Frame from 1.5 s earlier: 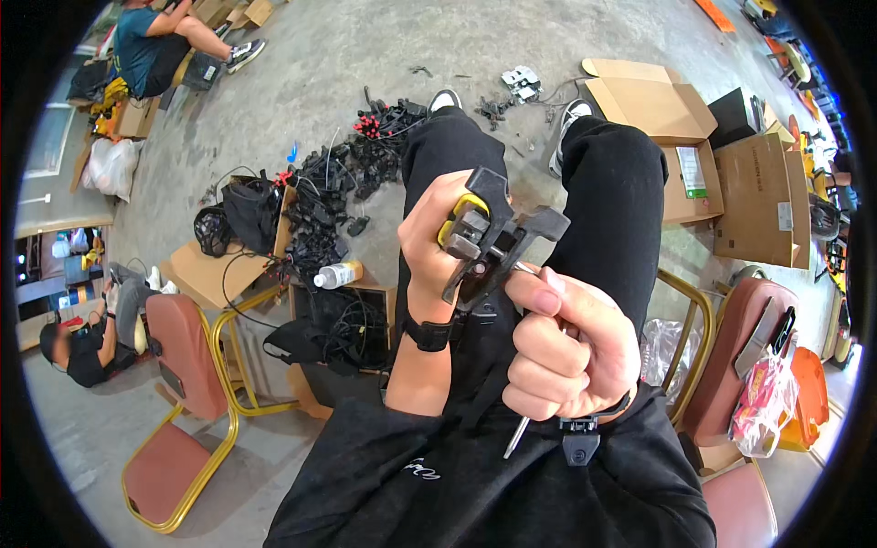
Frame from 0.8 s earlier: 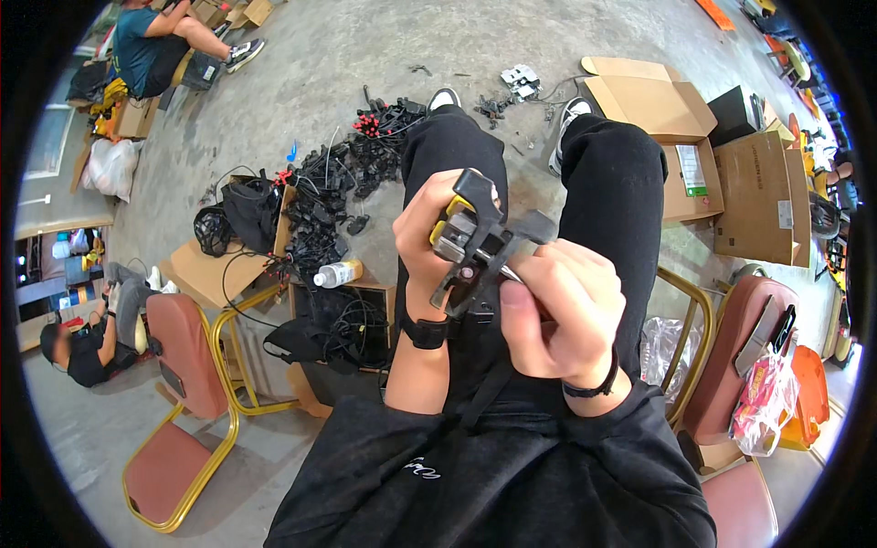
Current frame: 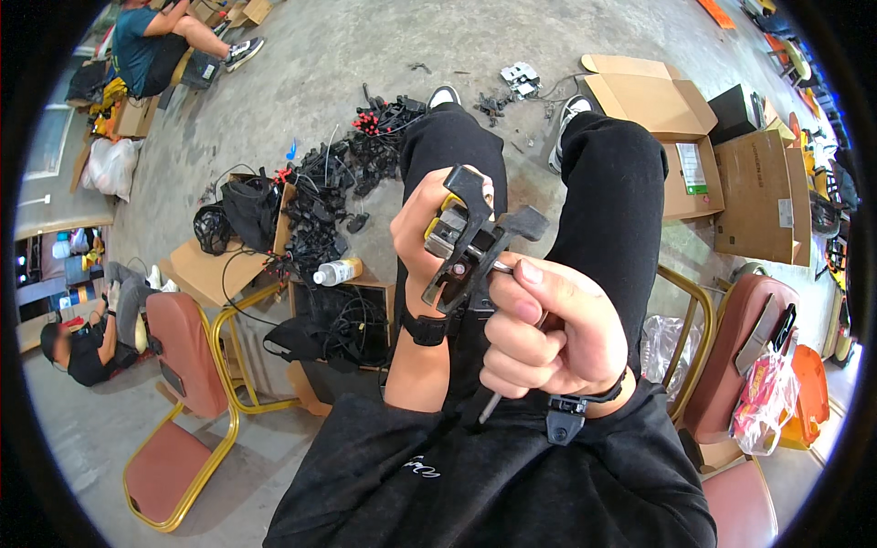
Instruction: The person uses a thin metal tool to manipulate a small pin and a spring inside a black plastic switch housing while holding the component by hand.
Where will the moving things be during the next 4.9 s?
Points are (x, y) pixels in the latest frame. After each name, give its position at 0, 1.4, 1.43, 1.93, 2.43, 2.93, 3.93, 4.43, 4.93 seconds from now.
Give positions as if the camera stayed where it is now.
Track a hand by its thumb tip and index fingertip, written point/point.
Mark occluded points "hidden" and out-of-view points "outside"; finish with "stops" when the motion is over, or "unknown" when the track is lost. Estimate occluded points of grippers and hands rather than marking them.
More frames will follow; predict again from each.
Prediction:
black plastic switch housing with cable: (477, 241) (415, 217) (415, 217) (429, 224) (443, 236) (442, 250) (422, 188) (403, 163) (432, 180)
silver L-shaped hex key: (528, 333) (497, 306) (506, 308) (500, 289) (525, 317) (515, 269) (478, 203) (461, 138) (501, 192)
pliers with yellow-green handles: (445, 225) (393, 207) (393, 206) (407, 212) (414, 228) (409, 241) (400, 188) (377, 164) (409, 180)
left hand: (486, 201)/(469, 183) (467, 191)/(469, 179) (467, 192)/(470, 179) (475, 184)/(464, 173) (465, 181)/(452, 180) (432, 187)/(418, 185) (449, 174)/(434, 160) (433, 148)/(429, 140) (446, 170)/(436, 156)
right hand: (529, 258)/(540, 316) (479, 318)/(464, 269) (484, 316)/(475, 264) (521, 289)/(480, 346) (534, 270)/(498, 346) (535, 262)/(499, 331) (487, 212)/(480, 192) (481, 131)/(469, 190) (500, 154)/(497, 213)

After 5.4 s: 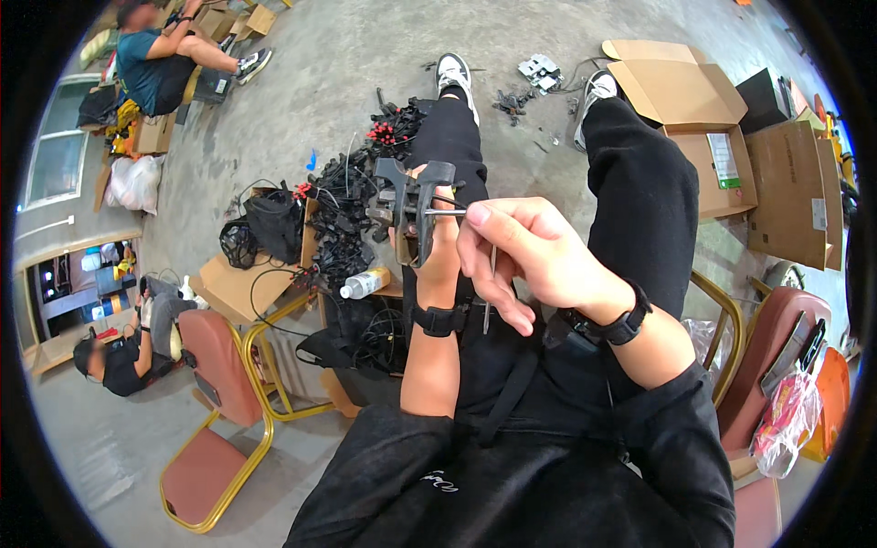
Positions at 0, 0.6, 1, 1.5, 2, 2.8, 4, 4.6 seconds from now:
black plastic switch housing with cable: (415, 205) (411, 204) (420, 203) (427, 201) (434, 198) (422, 201) (439, 201) (425, 201)
silver L-shaped hex key: (493, 256) (497, 194) (461, 220) (492, 260) (511, 257) (468, 219) (511, 259) (486, 201)
pliers with yellow-green handles: (391, 204) (386, 204) (395, 203) (402, 201) (410, 195) (396, 200) (415, 200) (401, 200)
right hand: (478, 204)/(477, 267) (481, 210)/(465, 191) (467, 228)/(464, 272) (478, 213)/(485, 283) (493, 192)/(497, 259) (465, 233)/(464, 212) (490, 197)/(494, 268) (463, 234)/(464, 214)

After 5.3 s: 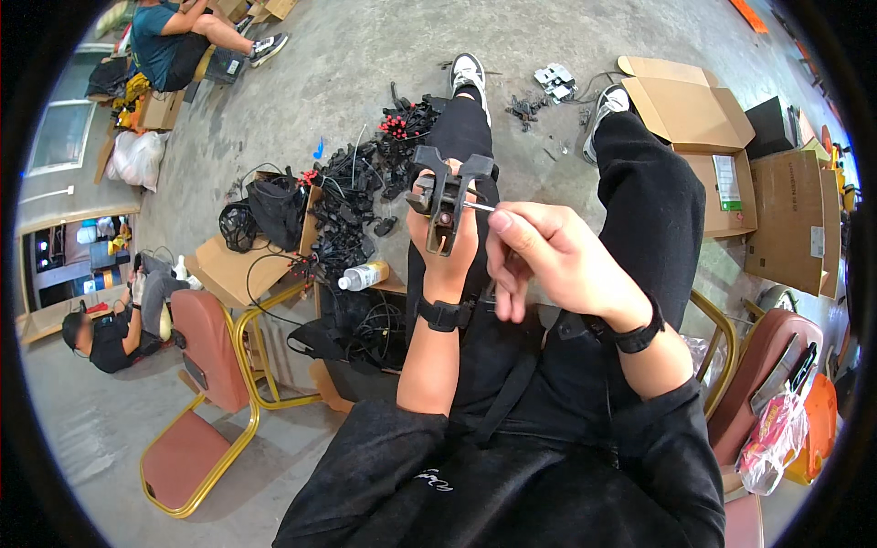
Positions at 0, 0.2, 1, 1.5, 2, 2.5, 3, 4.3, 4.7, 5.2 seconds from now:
black plastic switch housing with cable: (447, 196) (439, 196) (447, 197) (439, 196) (442, 205) (456, 218) (475, 243) (472, 247) stops
silver L-shaped hex key: (486, 210) (524, 190) (487, 210) (493, 219) (485, 220) (533, 273) (538, 285) (505, 247) (527, 274) (501, 250)
pliers with yellow-green handles: (423, 193) (415, 193) (424, 194) (415, 193) (417, 200) (433, 214) (444, 236) (441, 242) stops
right hand: (494, 225)/(508, 272) (495, 216)/(506, 208) (499, 209)/(500, 271) (491, 231)/(488, 216) (491, 239)/(484, 241) (512, 218)/(530, 288) (521, 234)/(526, 300) (512, 244)/(528, 300) (499, 287)/(520, 270) (519, 241)/(533, 316)

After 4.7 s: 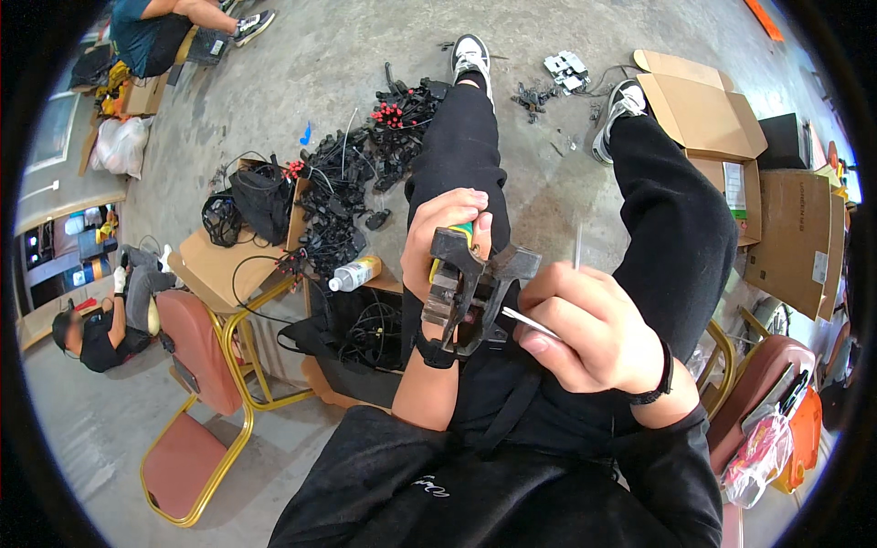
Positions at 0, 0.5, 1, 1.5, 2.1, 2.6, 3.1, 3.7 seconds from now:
silver L-shaped hex key: (551, 332) (530, 316) (557, 358) (527, 306) (535, 321) (566, 348) (544, 297) (541, 301)
right hand: (519, 343)/(544, 327) (553, 313)/(558, 389) (548, 291)/(552, 381) (533, 307)/(528, 358) (528, 336)/(518, 356) (554, 284)/(578, 363) (532, 299)/(528, 341) (522, 317)/(531, 317)

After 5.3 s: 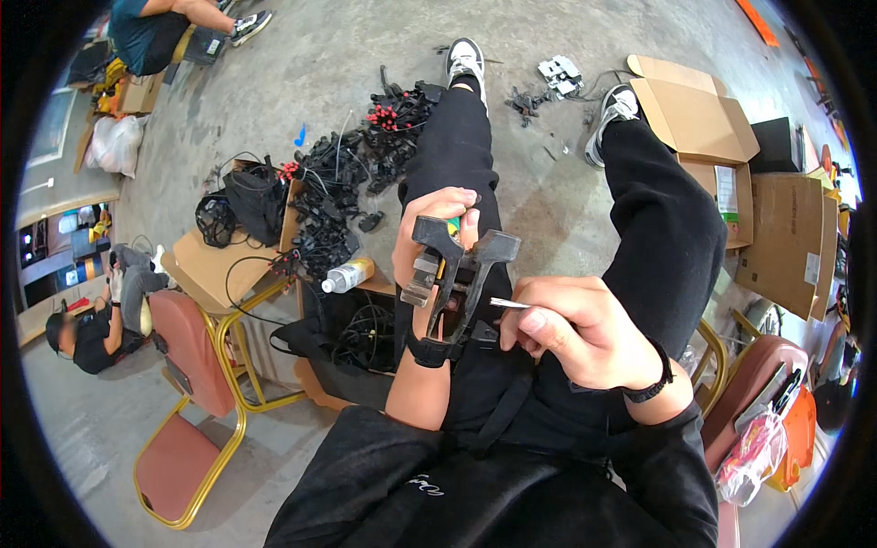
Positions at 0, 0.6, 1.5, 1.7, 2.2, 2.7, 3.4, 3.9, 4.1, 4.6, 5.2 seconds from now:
black plastic switch housing with cable: (459, 275) (480, 280) (451, 250) (433, 237) (443, 237) (452, 233) (446, 235) (460, 239) (459, 238) (444, 235) (458, 238)
silver L-shaped hex key: (518, 306) (558, 351) (551, 249) (497, 263) (517, 320) (523, 322) (499, 269) (555, 334) (544, 324) (563, 242) (554, 328)
pliers with yellow-green handles: (425, 267) (444, 270) (421, 242) (400, 231) (415, 228) (424, 227) (419, 227) (431, 231) (430, 230) (416, 228) (429, 232)
right hand: (515, 327)/(509, 326) (542, 293)/(559, 370) (509, 283)/(518, 276) (493, 283)/(504, 269) (513, 264)/(514, 325) (512, 271)/(524, 330) (509, 291)/(501, 307) (529, 252)/(554, 324) (523, 261)/(526, 328) (521, 272)/(531, 249) (527, 259)/(538, 337)

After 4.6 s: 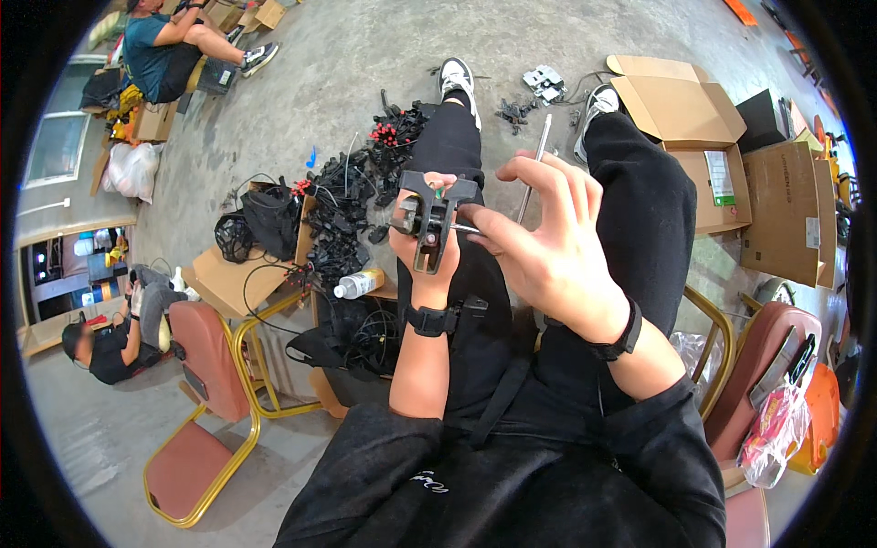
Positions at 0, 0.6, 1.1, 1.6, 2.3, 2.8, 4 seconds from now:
black plastic switch housing with cable: (434, 219) (446, 220) (451, 219) (437, 218) (452, 224) (510, 203) (520, 240)
silver L-shaped hex key: (525, 201) (523, 274) (536, 275) (518, 202) (505, 213) (561, 179) (557, 192)
pliers with yellow-green handles: (410, 214) (420, 216) (425, 215) (412, 214) (429, 224) (357, 250) hidden
left hand: (453, 199)/(441, 184) (452, 200)/(446, 183) (452, 201)/(447, 189) (447, 195)/(443, 185) (436, 213)/(423, 175) (372, 250)/(369, 248) (450, 336)/(445, 327)
right hand: (493, 233)/(495, 208) (493, 216)/(508, 281) (499, 210)/(517, 266) (485, 243)/(492, 223) (459, 262)/(456, 210) (526, 206)/(497, 173) (562, 227)/(502, 198)

